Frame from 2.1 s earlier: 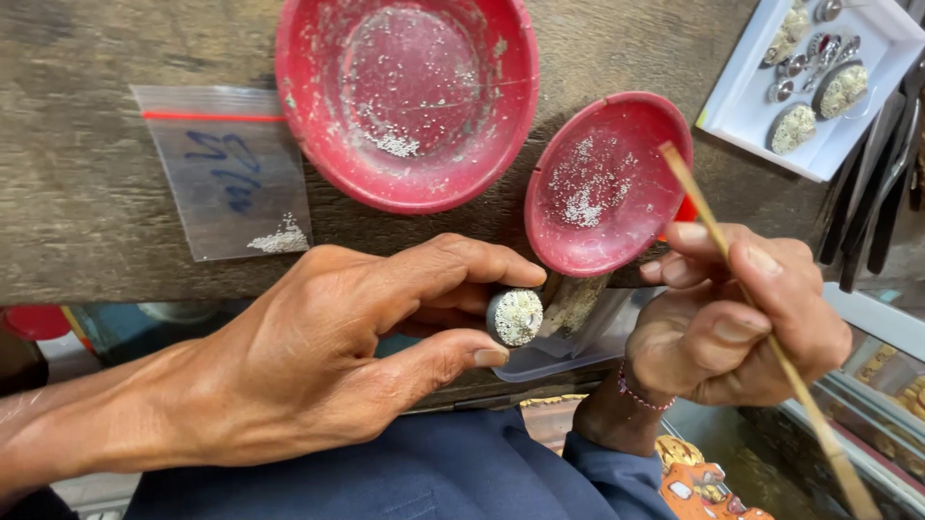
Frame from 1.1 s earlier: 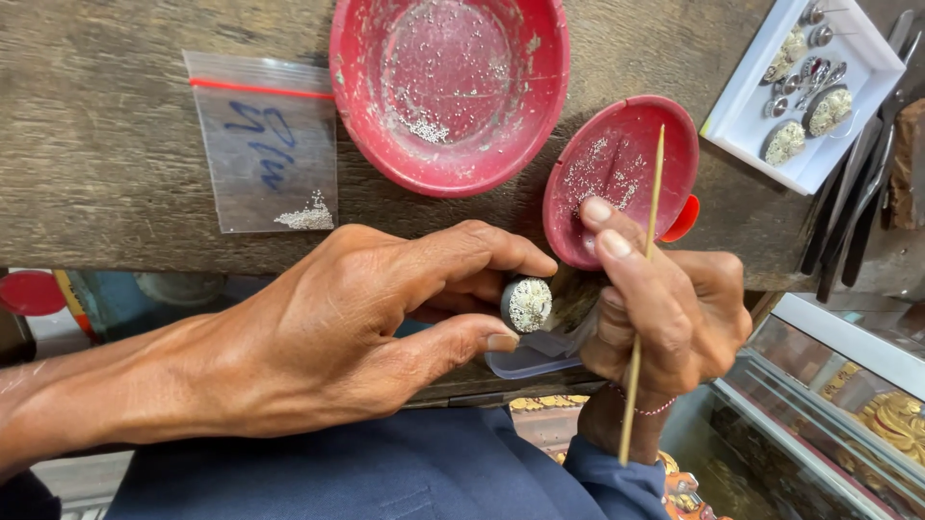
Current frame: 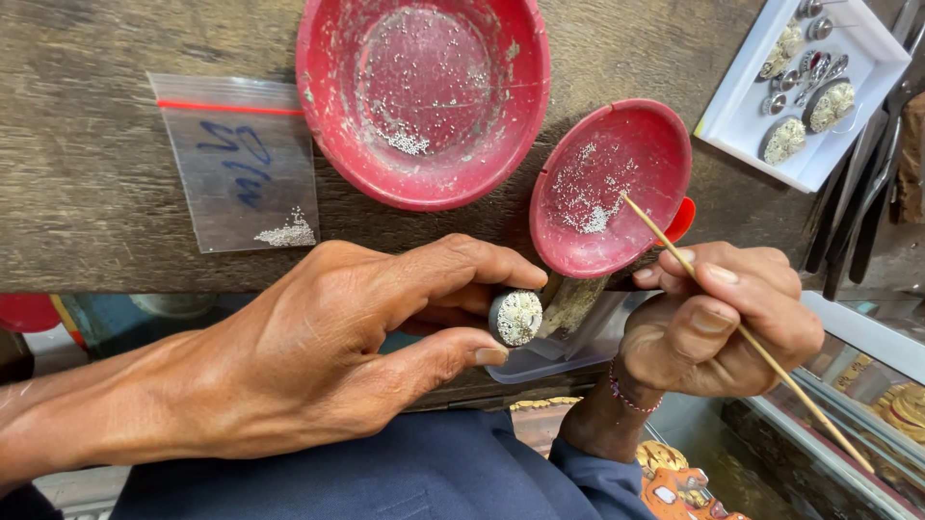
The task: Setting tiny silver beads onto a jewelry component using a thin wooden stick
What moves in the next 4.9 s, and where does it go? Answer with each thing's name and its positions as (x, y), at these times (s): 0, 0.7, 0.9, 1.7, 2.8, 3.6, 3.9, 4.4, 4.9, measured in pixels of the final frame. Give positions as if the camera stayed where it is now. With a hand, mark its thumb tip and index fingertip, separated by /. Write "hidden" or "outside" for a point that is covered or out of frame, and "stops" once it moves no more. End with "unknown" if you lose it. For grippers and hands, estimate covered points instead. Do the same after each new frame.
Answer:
thin wooden stick: (747, 332) (755, 320) (754, 319) (757, 314) stops
right hand: (724, 309)/(725, 280) (718, 288)/(707, 262) (716, 287)/(705, 261) (722, 280)/(708, 258) (727, 284)/(711, 260) (715, 282)/(702, 259) stops

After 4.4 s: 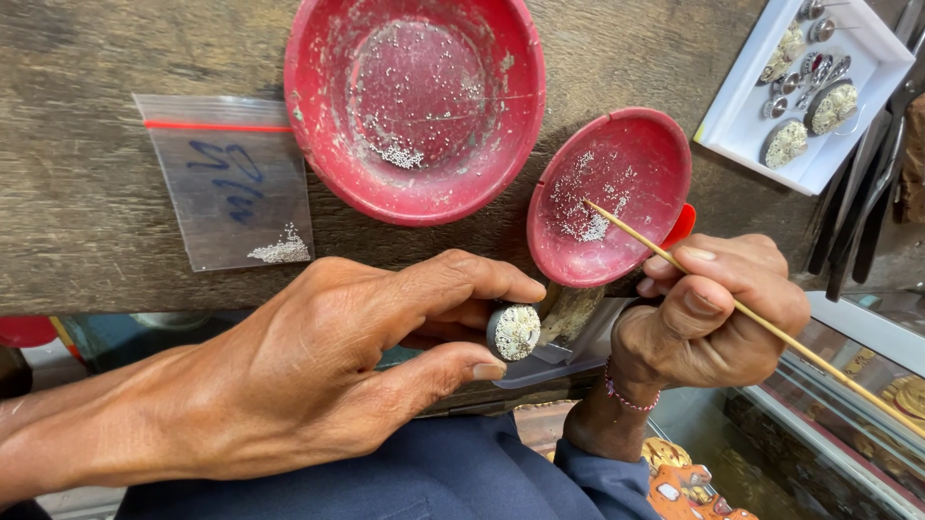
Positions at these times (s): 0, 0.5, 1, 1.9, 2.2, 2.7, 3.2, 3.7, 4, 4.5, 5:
thin wooden stick: (757, 319) (758, 320) (759, 318) (789, 390) (738, 429) (699, 427) (692, 425) stops
left hand: (488, 364)/(546, 297) (491, 367)/(546, 297) (488, 366)/(547, 296) (502, 387)/(551, 312) (500, 396)/(538, 317) stops
right hand: (715, 288)/(698, 261) (717, 293)/(702, 266) (715, 289)/(701, 263) (775, 381)/(740, 326) (731, 435)/(708, 368) (698, 435)/(682, 372) (683, 416)/(666, 366) (680, 410)/(662, 367) (675, 407)/(657, 364) (680, 420)/(661, 369) (680, 420)/(664, 369)

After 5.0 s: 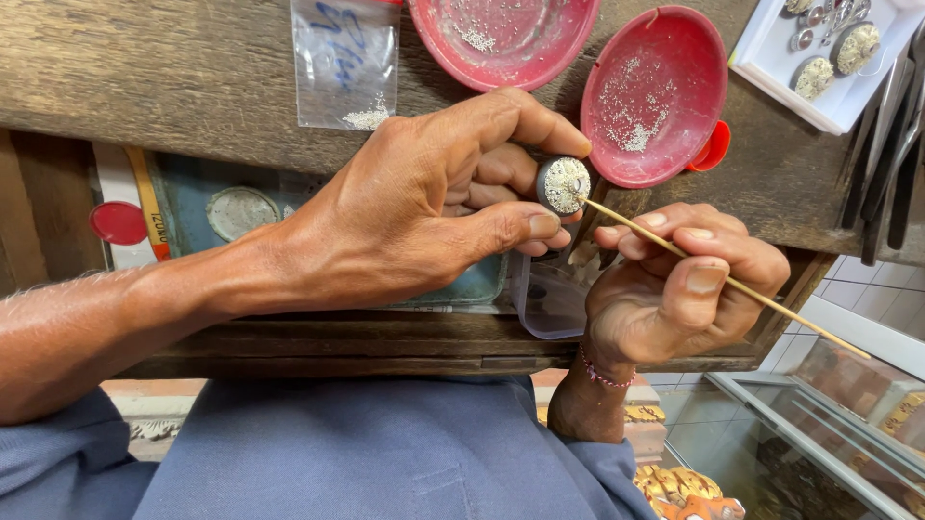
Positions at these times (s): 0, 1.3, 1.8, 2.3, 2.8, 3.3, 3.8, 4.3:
left hand: (552, 235)/(584, 157) (550, 231)/(596, 166) stops
right hand: (717, 261)/(699, 242) (731, 268)/(691, 244) (727, 266)/(692, 240) (721, 263)/(691, 239) (722, 265)/(693, 247) (723, 272)/(690, 250) (724, 267)/(683, 247) (733, 271)/(686, 244)

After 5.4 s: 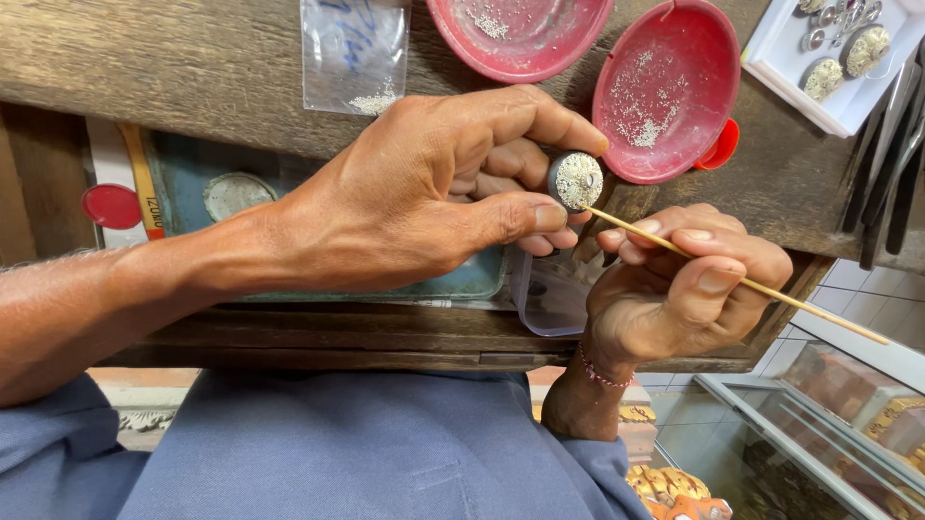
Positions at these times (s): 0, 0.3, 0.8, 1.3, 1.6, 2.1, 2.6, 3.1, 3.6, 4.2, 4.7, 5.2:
round silver-beaded jewelry component on dark base: (575, 181) (577, 181) (576, 181) (576, 180) (576, 181) (577, 179) (577, 177) (579, 180) (588, 175) (587, 165) stops
thin wooden stick: (737, 276) (737, 276) (739, 278) (738, 277) (738, 277) (742, 270) (742, 268) (742, 270) (801, 268) (801, 226) (787, 218) (780, 218)
left hand: (557, 224)/(608, 160) (558, 227)/(605, 162) (557, 225)/(609, 160) (557, 223)/(607, 157) (556, 223)/(607, 162) (558, 221)/(617, 158) (559, 222)/(613, 157) (561, 225)/(615, 160) (567, 206)/(619, 149) (567, 200)/(624, 137) (569, 199)/(628, 130) (569, 199)/(628, 130)
right hand: (737, 263)/(695, 239) (738, 263)/(696, 240) (740, 267)/(701, 244) (740, 267)/(699, 243) (750, 268)/(702, 242) (754, 262)/(698, 238) (755, 262)/(700, 235) (752, 264)/(701, 237) (803, 253)/(758, 230) (775, 183)/(756, 182) (756, 182)/(743, 176) (751, 180)/(739, 174)

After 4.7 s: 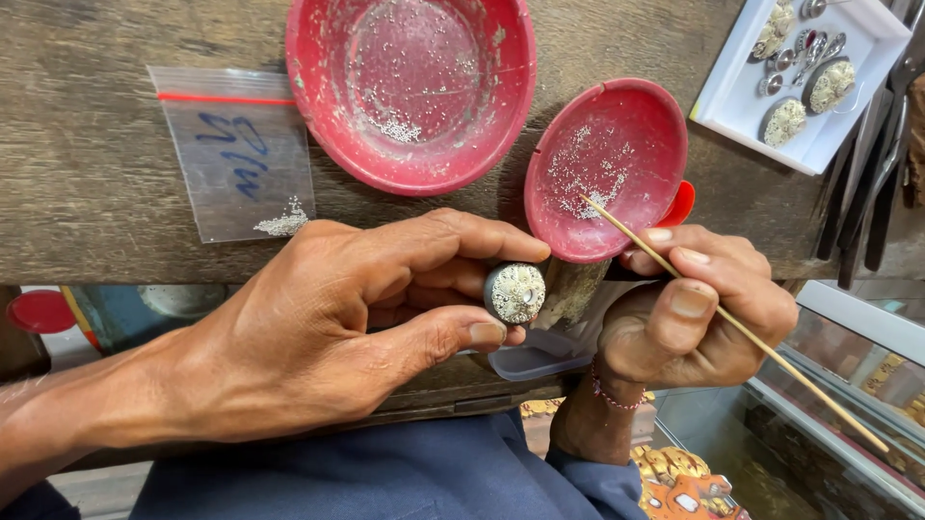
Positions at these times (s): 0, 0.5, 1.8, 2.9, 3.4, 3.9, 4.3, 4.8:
round silver-beaded jewelry component on dark base: (515, 292) (515, 292) (507, 311) stops
thin wooden stick: (736, 324) (730, 319) (689, 400) (688, 401) (688, 404) (691, 399) stops
left hand: (495, 335)/(555, 252) (495, 335)/(555, 252) (492, 355)/(542, 286) (494, 361)/(545, 299) (497, 363)/(545, 300) (495, 366)/(546, 297) (494, 365)/(543, 293) (493, 362)/(540, 291)
right hand: (701, 288)/(692, 265) (697, 281)/(689, 259) (701, 414)/(663, 355) (700, 410)/(654, 352) (699, 412)/(652, 353) (699, 406)/(657, 352) stops

